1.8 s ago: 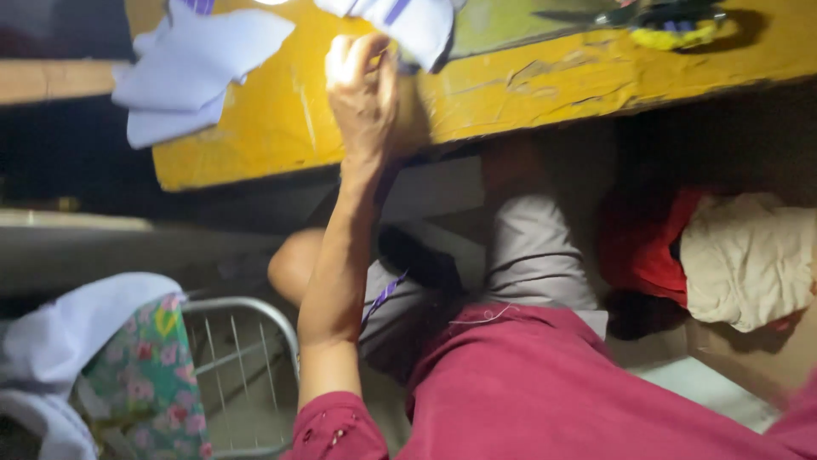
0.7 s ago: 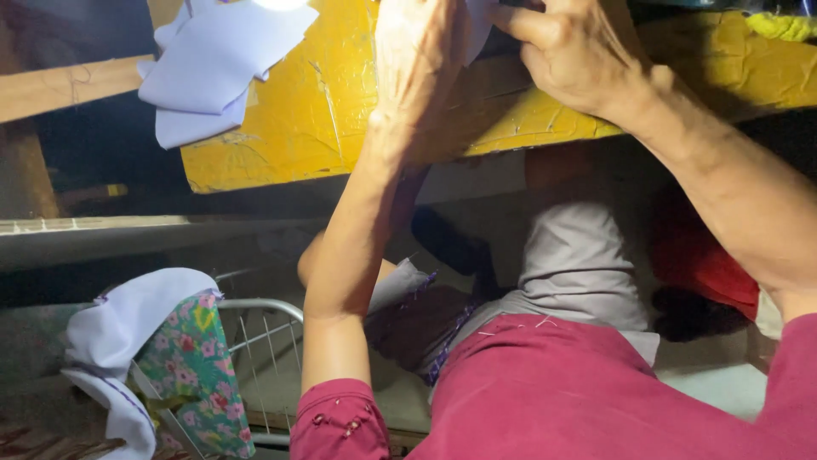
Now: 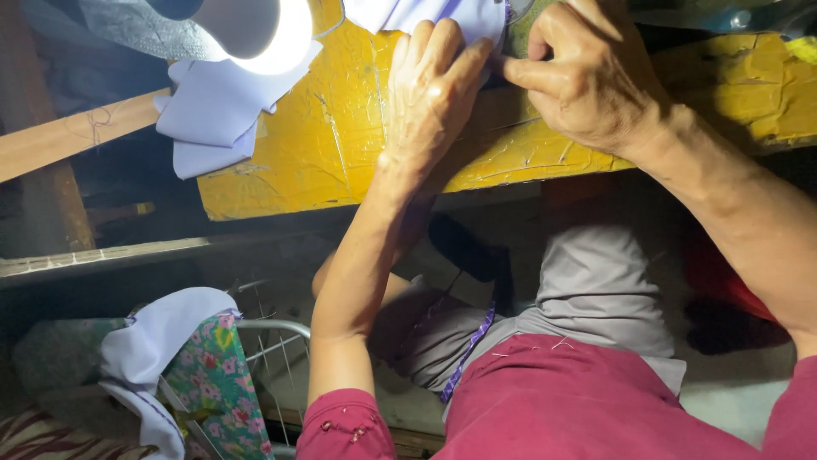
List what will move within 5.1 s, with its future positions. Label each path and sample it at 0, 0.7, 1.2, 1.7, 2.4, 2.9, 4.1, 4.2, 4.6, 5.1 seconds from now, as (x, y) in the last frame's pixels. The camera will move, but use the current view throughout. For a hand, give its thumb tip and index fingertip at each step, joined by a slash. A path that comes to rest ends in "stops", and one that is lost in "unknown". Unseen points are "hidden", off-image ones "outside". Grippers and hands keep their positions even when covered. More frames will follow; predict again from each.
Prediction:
white fabric piece with purple piping: (440, 13) (434, 5) (428, 10) (421, 9) (429, 6) (431, 4) (448, 9) (449, 7) (438, 6) (437, 8)
left hand: (480, 46)/(485, 37) (475, 54)/(492, 30) (486, 60)/(497, 34) (485, 35)/(496, 15) (475, 36)/(477, 29) (476, 46)/(488, 32) (481, 27)/(477, 32) (476, 28)/(478, 33) (474, 33)/(484, 31) (479, 39)/(487, 37)
right hand: (537, 52)/(517, 73) (532, 49)/(518, 69) (525, 63)/(496, 68) (536, 49)/(501, 49) (531, 35)/(500, 62) (522, 44)/(503, 63) (538, 34)/(498, 50) (533, 36)/(500, 56) (539, 39)/(510, 61) (539, 41)/(511, 62)

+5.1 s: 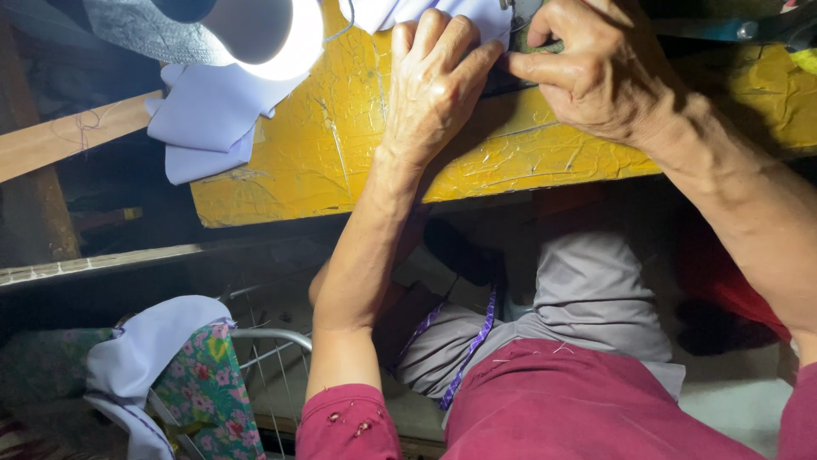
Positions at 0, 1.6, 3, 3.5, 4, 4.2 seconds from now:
white fabric piece with purple piping: (447, 11) (430, 5) hidden hidden (382, 44) (386, 60)
scissors with yellow-wrapped handle: (789, 32) (789, 32) (789, 32) (765, 14) (673, 78) (594, 65)
left hand: (490, 43)/(498, 42) (443, 83)/(490, 43) unknown
right hand: (548, 46)/(519, 67) (550, 53)/(510, 46) unknown

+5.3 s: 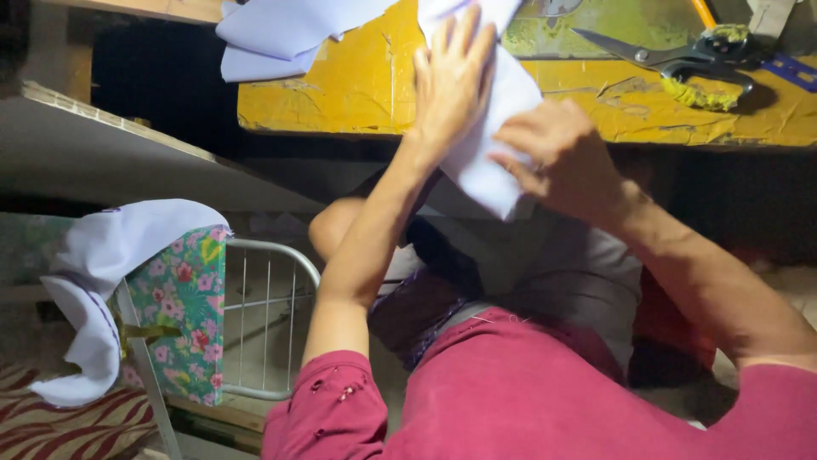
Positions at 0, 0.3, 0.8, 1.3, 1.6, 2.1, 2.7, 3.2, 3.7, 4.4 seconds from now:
white fabric piece with purple piping: (495, 109) (487, 75) (501, 97) (495, 76) (501, 104) (489, 99) (496, 129) (497, 139) (527, 142) (518, 129)
left hand: (490, 61)/(492, 25) (474, 99)/(473, 86) (439, 6)/(434, 12) (495, 87)/(456, 63) (486, 97)/(447, 67) (433, 88)/(419, 59) (432, 84)/(478, 75) (444, 90)/(485, 78) (503, 157)/(518, 144) (501, 161)/(503, 161)
right hand: (491, 147)/(506, 141) (497, 109)/(510, 102) (509, 153)/(516, 132) (457, 108)/(495, 99) (529, 79)/(529, 80) (498, 106)/(535, 67) (524, 92)/(524, 114) (528, 84)/(519, 102) (550, 55)/(538, 56) (563, 49)/(547, 46)

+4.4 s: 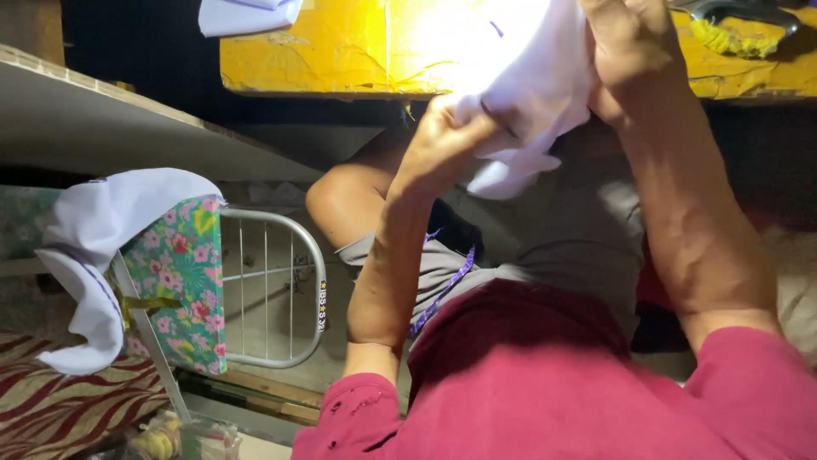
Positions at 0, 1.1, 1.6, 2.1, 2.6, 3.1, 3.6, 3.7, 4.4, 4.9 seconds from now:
white fabric piece with purple piping: (526, 83) (510, 96) (517, 95) (502, 97) (490, 94) (491, 103) (481, 97) (483, 98) (484, 104) (481, 92)
left hand: (505, 120)/(508, 120) (485, 115)/(479, 71) (504, 137)/(501, 112) (455, 80)/(470, 68) (443, 72)/(460, 60) (445, 77)/(469, 62) (441, 84)/(455, 68) (436, 81)/(445, 64) (439, 101)/(449, 88) (417, 63)/(446, 92)
right hand: outside (564, 26)/(555, 19) (556, 39)/(570, 48) (560, 18)/(548, 42) (527, 73)/(520, 72) (529, 29)/(531, 13) (525, 109)/(510, 80) (513, 102)/(508, 88) (567, 16)/(566, 28) (549, 36)/(549, 34)

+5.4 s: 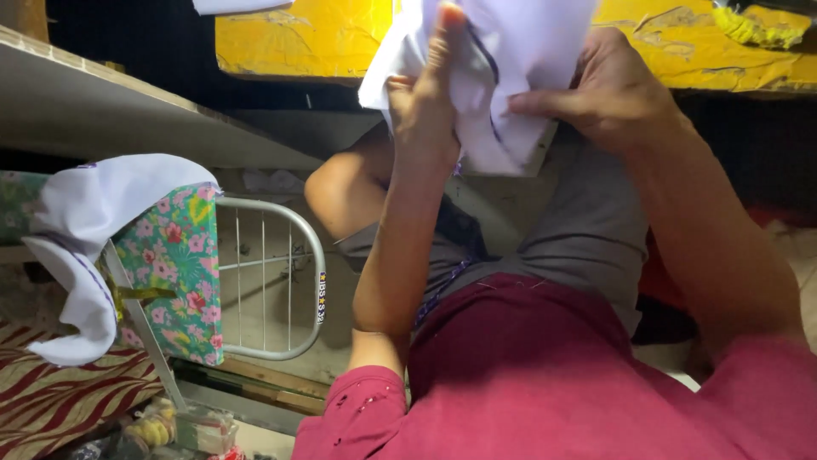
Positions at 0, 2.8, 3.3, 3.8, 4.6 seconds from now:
white fabric piece with purple piping: (498, 70) (566, 71) (552, 67) (527, 133) (533, 102)
right hand: (512, 104)/(512, 73) (592, 32)/outside (547, 96)/(556, 76) (595, 220)/(571, 215) (573, 85)/(588, 32)

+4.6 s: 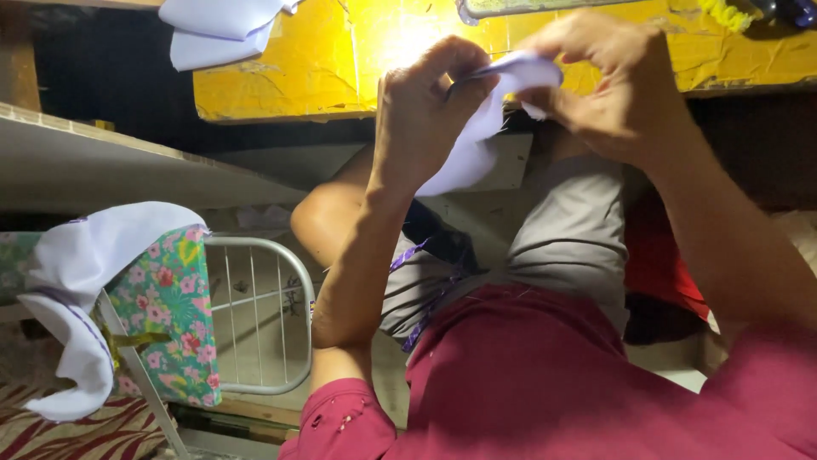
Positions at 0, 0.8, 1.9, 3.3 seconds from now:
white fabric piece with purple piping: (483, 115) (501, 123) (537, 112) (536, 73)
left hand: (492, 82)/(483, 77) (513, 65)/(507, 58) outside outside
right hand: (516, 96)/(522, 49) (527, 57)/(536, 54) (543, 58)/(557, 56) (521, 33)/outside

